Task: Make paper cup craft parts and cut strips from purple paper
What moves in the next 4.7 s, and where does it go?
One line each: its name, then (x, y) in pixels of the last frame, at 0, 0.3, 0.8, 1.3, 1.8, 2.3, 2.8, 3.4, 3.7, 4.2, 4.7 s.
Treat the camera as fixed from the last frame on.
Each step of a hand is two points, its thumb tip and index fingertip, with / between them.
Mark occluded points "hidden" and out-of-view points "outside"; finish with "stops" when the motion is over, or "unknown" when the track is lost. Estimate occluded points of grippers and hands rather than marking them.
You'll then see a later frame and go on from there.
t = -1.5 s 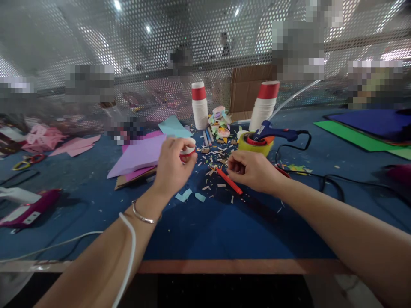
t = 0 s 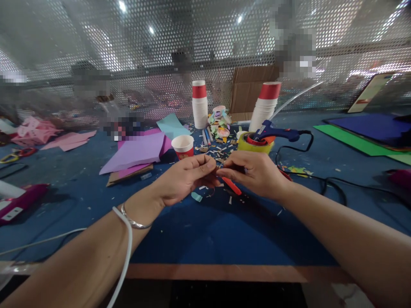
small light blue paper piece: (183, 193) (183, 193) (184, 193) (186, 193) (192, 182) (193, 182) hidden hidden hidden hidden hidden
small light blue paper piece: (175, 196) (175, 196) (175, 196) (175, 196) (175, 196) (188, 190) (200, 180) (205, 182) hidden hidden hidden
left hand: (221, 164)/(212, 172) (205, 160)/(197, 171) (197, 197)/(199, 190) (186, 199)/(182, 194) (199, 173)/(195, 170) (189, 193)/(184, 191) (202, 179)/(202, 175) (202, 186)/(201, 180) (197, 202)/(199, 197) (198, 199)/(195, 197) (201, 185)/(201, 180)
right hand: (216, 171)/(228, 176) (219, 169)/(228, 177) (218, 174)/(219, 178) (220, 173)/(221, 176) (221, 172)/(221, 175) (221, 171)/(222, 175) (224, 170)/(224, 174) (225, 169)/(229, 174) (227, 169)/(231, 173) (227, 174)/(233, 178) (230, 179)/(238, 183)

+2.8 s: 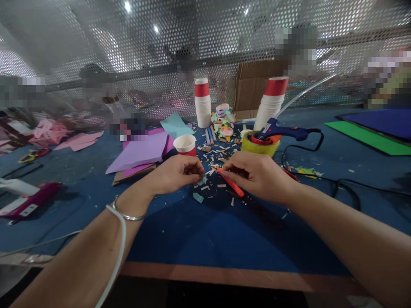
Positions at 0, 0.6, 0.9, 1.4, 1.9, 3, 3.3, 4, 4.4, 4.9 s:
left hand: (203, 180)/(203, 176) (203, 187)/(202, 181) (198, 203)/(201, 198) (199, 201)/(196, 198) (202, 186)/(203, 180) (198, 188)/(197, 182) (200, 195)/(201, 182) (201, 196)/(205, 191) (206, 196)/(212, 190) (200, 180)/(204, 177)
right hand: (225, 171)/(225, 175) (226, 171)/(230, 175) (228, 170)/(233, 175) (228, 175)/(235, 179) (232, 180)/(241, 184) (230, 179)/(238, 183) stops

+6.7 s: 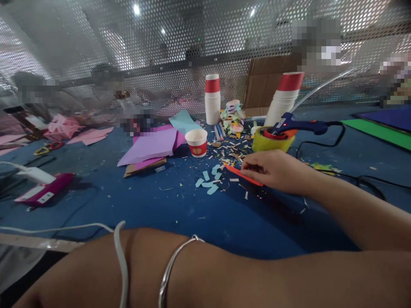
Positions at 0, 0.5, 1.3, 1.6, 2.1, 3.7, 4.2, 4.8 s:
red and white paper cup: (197, 143) (197, 143) (197, 143) (197, 143) (197, 143) (191, 133) (198, 135) (205, 139)
dark utility knife: (280, 206) (280, 206) (280, 206) (280, 206) (280, 206) (280, 206) (275, 203) (256, 164)
light purple paper sheet: (150, 146) (150, 146) (150, 146) (137, 149) (135, 148) stops
right hand: (242, 171)/(249, 177) (243, 171)/(249, 177) (245, 170)/(248, 175) (243, 170)/(248, 176) (243, 171)/(249, 176) (253, 163)/(257, 168) (262, 200)/(272, 202) (252, 159)/(261, 164)

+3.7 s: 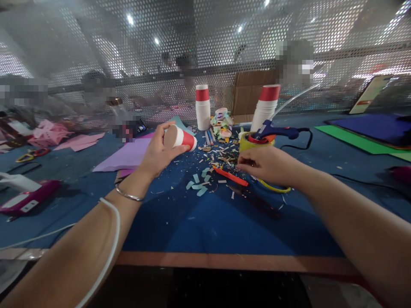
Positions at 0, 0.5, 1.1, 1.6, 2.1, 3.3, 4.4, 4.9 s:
red and white paper cup: (181, 139) (187, 141) (194, 145) (214, 164) (209, 155) (206, 153) hidden (199, 149)
dark utility knife: (262, 204) (258, 203) (240, 167) (232, 163) (241, 151) (243, 142) hidden hidden
left hand: (188, 148)/(176, 126) (189, 145)/(179, 135) (190, 135)/(196, 140) (218, 169)/(215, 153) (215, 175)/(202, 143) (207, 181)/(205, 134) unknown
right hand: (239, 167)/(243, 171) (247, 200)/(255, 201) (236, 162)/(244, 167) (229, 157)/(232, 161) (228, 150)/(237, 152) (229, 149)/(247, 151) (215, 166)/(221, 174) (213, 169)/(222, 176)

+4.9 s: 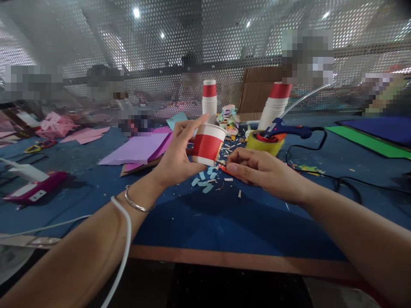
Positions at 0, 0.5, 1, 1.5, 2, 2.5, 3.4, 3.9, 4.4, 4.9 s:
red and white paper cup: (207, 145) (208, 145) (211, 148) (216, 148) stops
dark utility knife: hidden hidden hidden (242, 166) (240, 176) (240, 176) hidden hidden hidden hidden
left hand: (212, 165)/(213, 116) (212, 165)/(211, 118) (212, 162)/(214, 127) (220, 165)/(219, 129) (217, 172)/(218, 136) (217, 169)/(220, 140) (221, 168)/(217, 132) (221, 166)/(219, 129) (215, 164)/(221, 132) (216, 162)/(227, 133)
right hand: (223, 165)/(230, 173) (223, 165)/(231, 173) (223, 167)/(232, 175) (220, 163)/(227, 172) (219, 161)/(227, 178) (218, 160)/(226, 174) (218, 164)/(231, 175) (218, 164)/(234, 176) (214, 172)/(228, 179) (217, 169)/(231, 178)

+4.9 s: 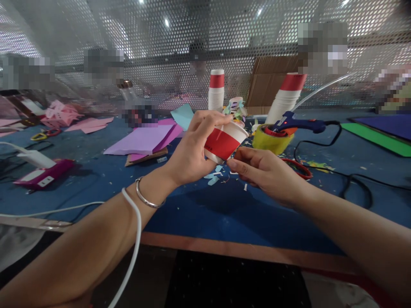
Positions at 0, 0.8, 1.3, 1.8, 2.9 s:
red and white paper cup: (225, 141) (234, 130) (242, 126) (230, 118) (235, 120)
left hand: (223, 153)/(237, 122) (223, 147)/(221, 141) (237, 147)/(221, 137) (225, 135)/(212, 129) (228, 136)/(216, 126)
right hand: (225, 159)/(238, 170) (232, 149)/(242, 162) (236, 145)/(238, 156) (237, 142)/(247, 159) (238, 139)/(247, 158)

